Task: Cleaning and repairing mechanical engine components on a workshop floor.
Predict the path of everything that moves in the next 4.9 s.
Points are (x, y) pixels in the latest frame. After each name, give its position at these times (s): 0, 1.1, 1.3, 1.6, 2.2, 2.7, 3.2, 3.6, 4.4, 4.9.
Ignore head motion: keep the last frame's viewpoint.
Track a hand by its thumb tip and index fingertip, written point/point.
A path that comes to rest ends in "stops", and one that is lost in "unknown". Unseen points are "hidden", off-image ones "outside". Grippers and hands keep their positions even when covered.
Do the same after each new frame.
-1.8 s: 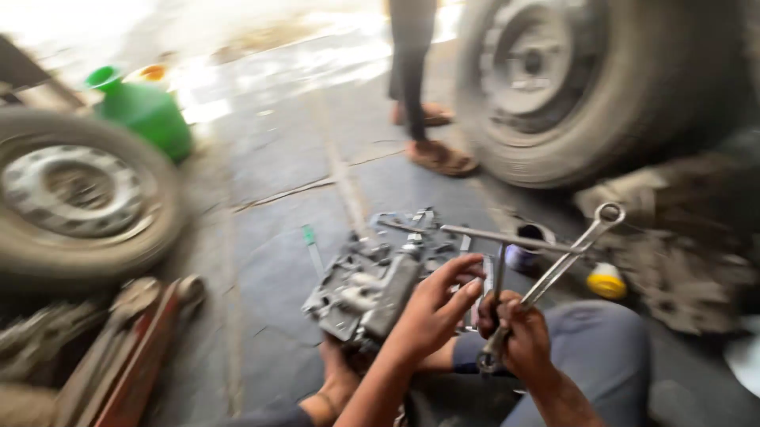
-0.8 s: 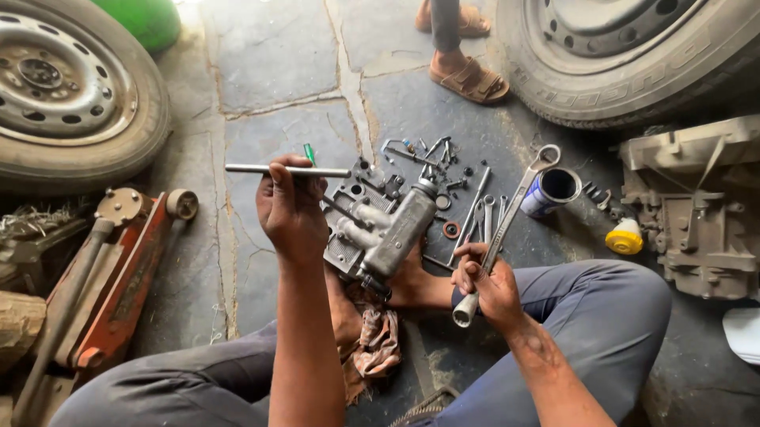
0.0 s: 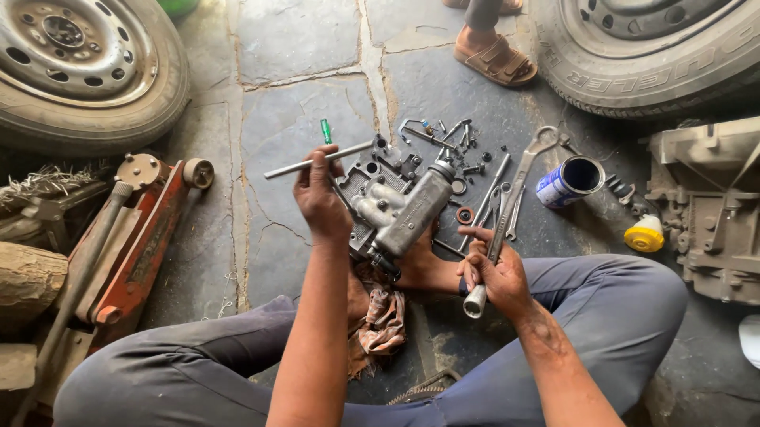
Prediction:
T-handle socket wrench: (323, 164) (341, 196) (338, 201) (335, 202) (328, 193) (342, 196) (350, 192) (339, 193) (345, 202) (334, 192)
long ring spanner: (511, 211) (517, 205) (526, 233) (523, 228) (523, 245) (528, 244) (523, 251) (521, 252) (490, 205) (453, 192)
left hand: (318, 157)/(335, 153) (323, 184)/(346, 176) (305, 190)/(341, 194) (291, 188)/(332, 195) (272, 183)/(316, 193) (293, 182)/(336, 191) (316, 171)/(351, 185) (296, 177)/(334, 186) (320, 167)/(340, 178) (312, 157)/(335, 158)
right hand: (474, 254)/(463, 234) (515, 229)/(519, 214) (522, 256)/(527, 241) (530, 248)/(534, 240) (525, 258)/(530, 247) (529, 259)/(531, 244) (523, 264)/(527, 250) (520, 264)/(524, 251) (480, 221)/(486, 213) (438, 209)/(438, 194)

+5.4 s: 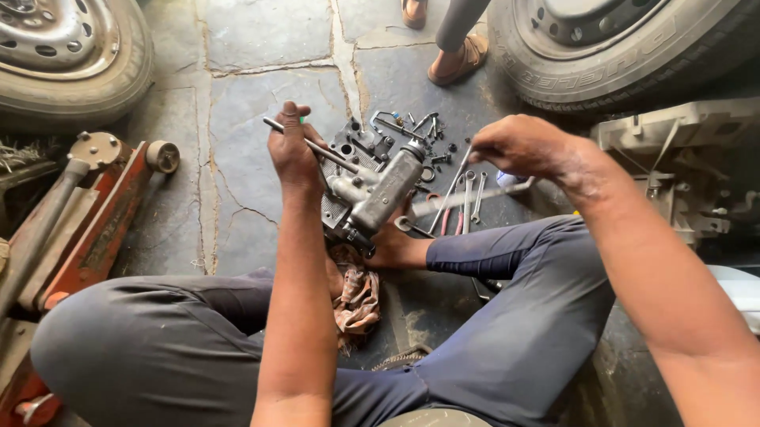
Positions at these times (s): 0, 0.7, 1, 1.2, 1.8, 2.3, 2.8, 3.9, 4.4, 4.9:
T-handle socket wrench: (321, 151) (311, 158) (310, 161) (312, 155) (317, 154) (332, 155) (342, 160) (348, 181) (347, 173) (345, 168)
long ring spanner: (473, 198) (484, 205) (484, 205) (482, 197) (485, 205) (481, 167) (449, 157) (453, 174) (459, 167) (449, 165)
left hand: (285, 110)/(308, 117) (288, 119)/(312, 127) (281, 124)/(312, 133) (286, 119)/(316, 134) (291, 119)/(321, 132) (318, 119)/(290, 102) (336, 123)/(300, 101) (325, 141)/(304, 123) (332, 136)/(318, 120) (332, 127)/(321, 111)
right hand: (474, 171)/(475, 166) (467, 244)/(460, 234) (483, 223)/(481, 205) (483, 220)/(481, 199) (485, 212)/(483, 208) (489, 180)/(482, 175) (451, 159)/(446, 159) (476, 163)/(473, 167) (483, 160)/(472, 163) (474, 161)/(465, 170)

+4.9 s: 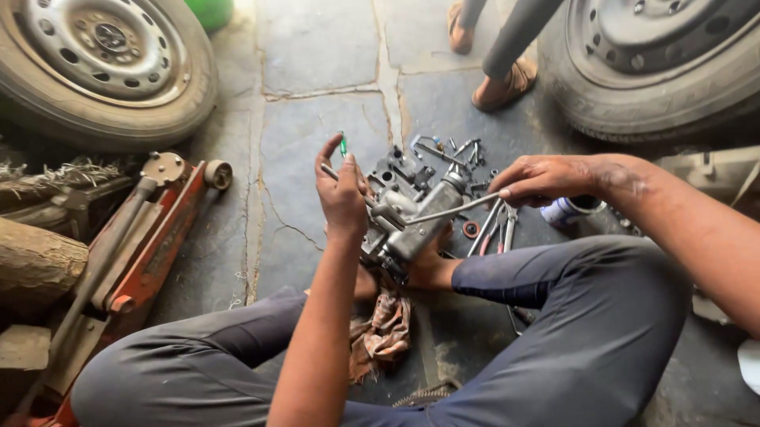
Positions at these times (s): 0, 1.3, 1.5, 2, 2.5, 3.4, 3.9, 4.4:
T-handle socket wrench: (362, 198) (355, 178) (354, 173) (353, 147) (356, 128) (336, 86) hidden hidden
long ring spanner: (475, 204) (465, 224) (455, 229) (447, 211) (441, 203) (463, 213) outside hidden
left hand: (351, 156)/(342, 138) (354, 136)/(356, 122) (356, 133)/(361, 123) (360, 116)/(365, 105) (365, 99)/(372, 89) (342, 14)/(358, 9) unknown
right hand: (505, 200)/(494, 208) (504, 226)/(475, 220) (496, 229)/(468, 226) (481, 212)/(454, 212) (464, 213)/(439, 205) (495, 228)/(473, 215) outside (606, 391)/(603, 380)

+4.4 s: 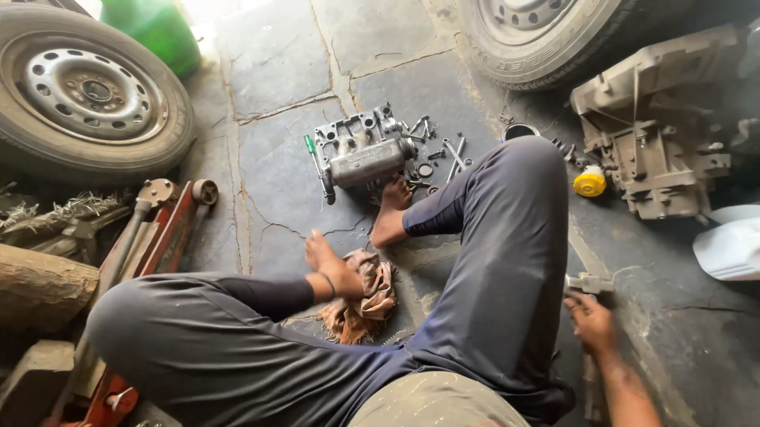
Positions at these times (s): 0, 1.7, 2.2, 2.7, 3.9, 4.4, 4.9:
left hand: (32, 296)/(55, 284) (396, 167)/(394, 168) (327, 182)/(321, 184) (330, 176)/(329, 183) (347, 174)/(347, 182) (340, 173)/(347, 171) (338, 170)/(337, 164)

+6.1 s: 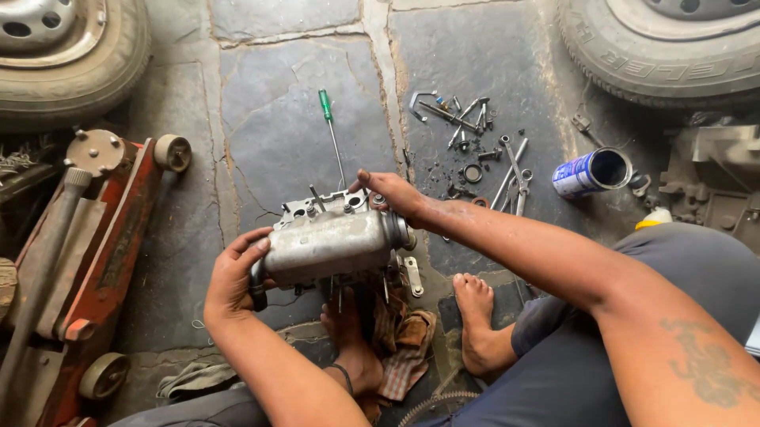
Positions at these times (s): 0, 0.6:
left hand: (264, 242)/(270, 233) (298, 191)/(276, 204)
right hand: (361, 177)/(352, 197) (373, 152)/(351, 171)

